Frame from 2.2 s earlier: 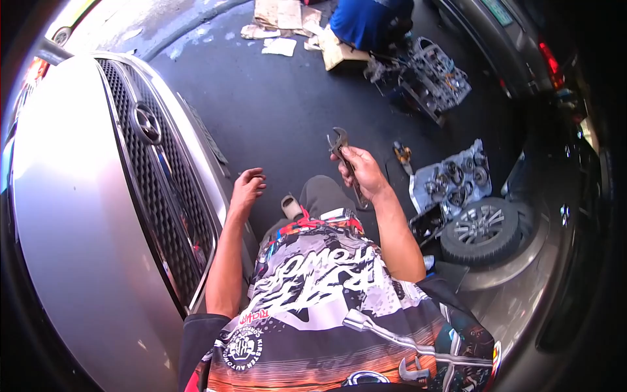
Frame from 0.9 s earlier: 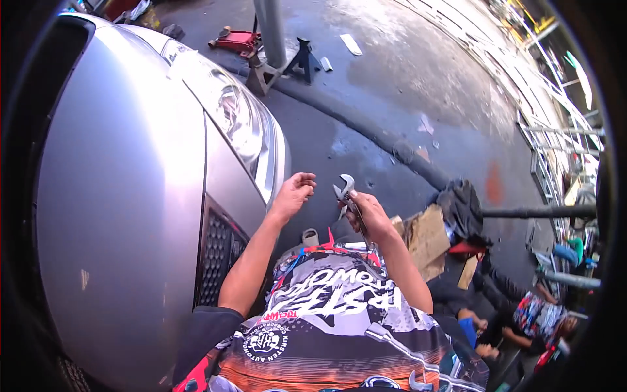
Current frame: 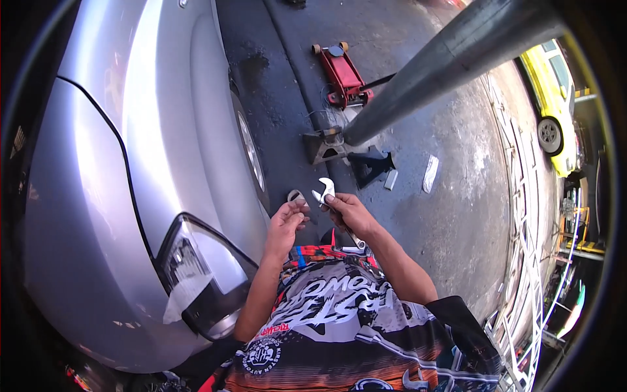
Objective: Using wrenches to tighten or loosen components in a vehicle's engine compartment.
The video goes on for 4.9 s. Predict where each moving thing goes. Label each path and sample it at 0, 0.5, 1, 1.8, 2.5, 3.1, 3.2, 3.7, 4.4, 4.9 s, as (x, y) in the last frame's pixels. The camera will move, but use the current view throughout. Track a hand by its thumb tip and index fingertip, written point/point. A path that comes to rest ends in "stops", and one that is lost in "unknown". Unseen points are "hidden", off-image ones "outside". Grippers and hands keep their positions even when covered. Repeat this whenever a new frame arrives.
adjustable wrench: (339, 216) (282, 96) (294, 1) outside outside outside outside outside outside outside
left hand: (300, 215)/(304, 203) (259, 93)/(260, 89) outside outside outside outside outside outside outside outside
right hand: (327, 194)/(322, 208) (266, 85)/(269, 102) outside/(288, 3) outside outside outside outside outside stops

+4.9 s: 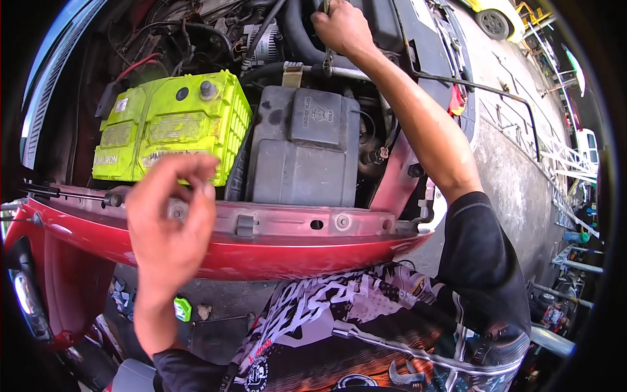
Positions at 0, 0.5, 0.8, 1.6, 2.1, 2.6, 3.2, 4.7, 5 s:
adjustable wrench: (328, 29) (322, 41) (336, 45) (372, 41) (366, 39) (364, 41) (377, 40) (376, 42) (355, 51)
left hand: (207, 182)/(211, 158) outside (295, 8)/(300, 7) (316, 68)/(317, 75) (311, 72)/(311, 69) (312, 68)/(316, 67) (322, 57)/(328, 56) (151, 76)/(165, 53) (153, 45)/(172, 27)
right hand: (320, 12)/(327, 16) (311, 15)/(318, 17) (329, 12)/(332, 21) (342, 33)/(348, 35) (346, 0)/(360, 21) (339, 13)/(358, 26) (360, 60)/(340, 51) (350, 61)/(356, 61) (386, 71)/(392, 71)

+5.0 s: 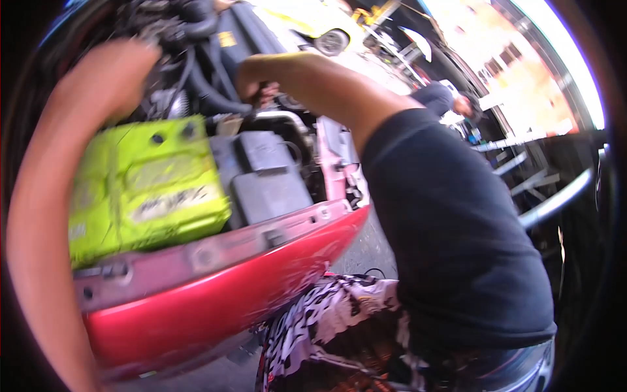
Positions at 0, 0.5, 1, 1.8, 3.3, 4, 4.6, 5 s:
adjustable wrench: (259, 98) hidden hidden (269, 83) stops
large double open-end wrench: hidden hidden hidden (333, 76) (333, 76) (367, 28) (235, 49) (224, 81)
left hand: (118, 85)/(136, 69) (111, 107)/(132, 81) (99, 114)/(122, 82) (68, 132)/(83, 97) (80, 124)/(89, 89) outside outside (232, 11)/(224, 19)
right hand: (291, 106)/(299, 104) (289, 105)/(302, 105) (220, 97)/(225, 89) (379, 107)/(377, 110) (351, 67)/(357, 62) (371, 44)/(372, 34) (288, 21)/(280, 22) (270, 37)/(269, 51)

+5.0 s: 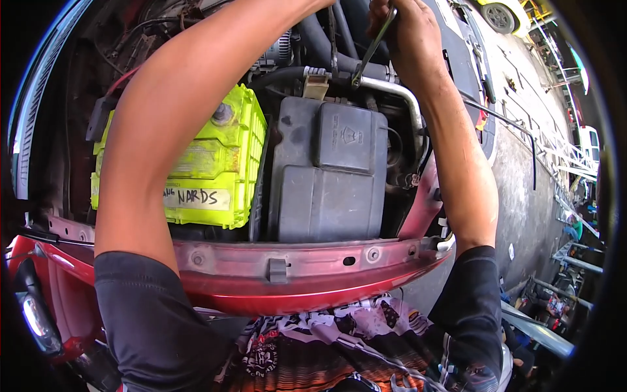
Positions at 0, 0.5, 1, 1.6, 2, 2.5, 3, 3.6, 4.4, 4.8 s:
large double open-end wrench: (332, 24) (341, 41) (340, 38) (336, 27) (290, 12) (314, 12) (318, 16) (304, 15) (333, 31) (348, 38)
right hand: outside outside/(374, 14) outside/(377, 20) outside/(374, 25) outside/(361, 21) outside/(342, 13) outside/(334, 7) outside/(347, 10) outside/(341, 10) outside/(350, 13)

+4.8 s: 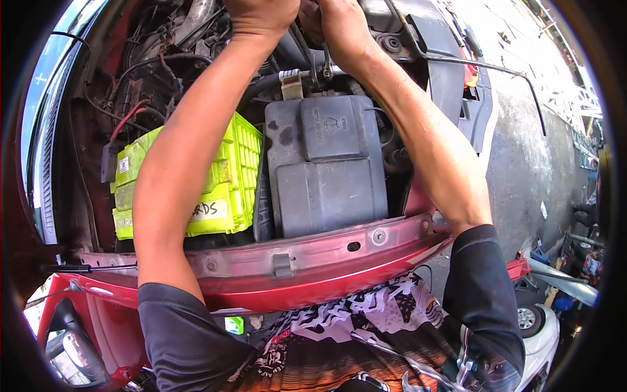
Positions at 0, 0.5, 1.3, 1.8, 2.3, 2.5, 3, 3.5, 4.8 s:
adjustable wrench: (324, 44) (322, 43) (323, 47) (328, 44) (333, 48) (330, 47) (324, 44) (334, 56) (388, 38)
large double open-end wrench: (297, 34) (287, 43) (292, 45) (295, 42) (292, 37) (292, 38) (286, 42) (290, 40) (290, 34)
right hand: outside/(290, 11) outside/(323, 6) outside/(327, 10) outside/(338, 14) (342, 4)/(356, 26) unknown

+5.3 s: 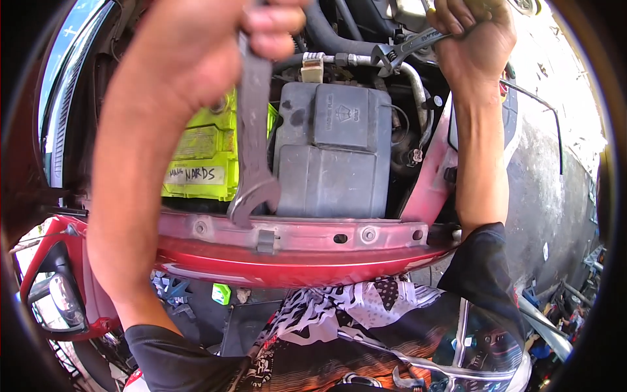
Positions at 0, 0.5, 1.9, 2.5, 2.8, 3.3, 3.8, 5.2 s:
adjustable wrench: (421, 41) (460, 39) (393, 12) (377, 22) (376, 27) (358, 20) (344, 22) (332, 29)
large double open-end wrench: (255, 108) (440, 136) (354, 184) stops
left hand: outside (427, 163)/(409, 147) (377, 66)/(375, 70) (361, 56)/(360, 59) (365, 55)/(362, 65) (367, 41)/(354, 38) (352, 39)/(330, 44) (348, 43)/(330, 52)

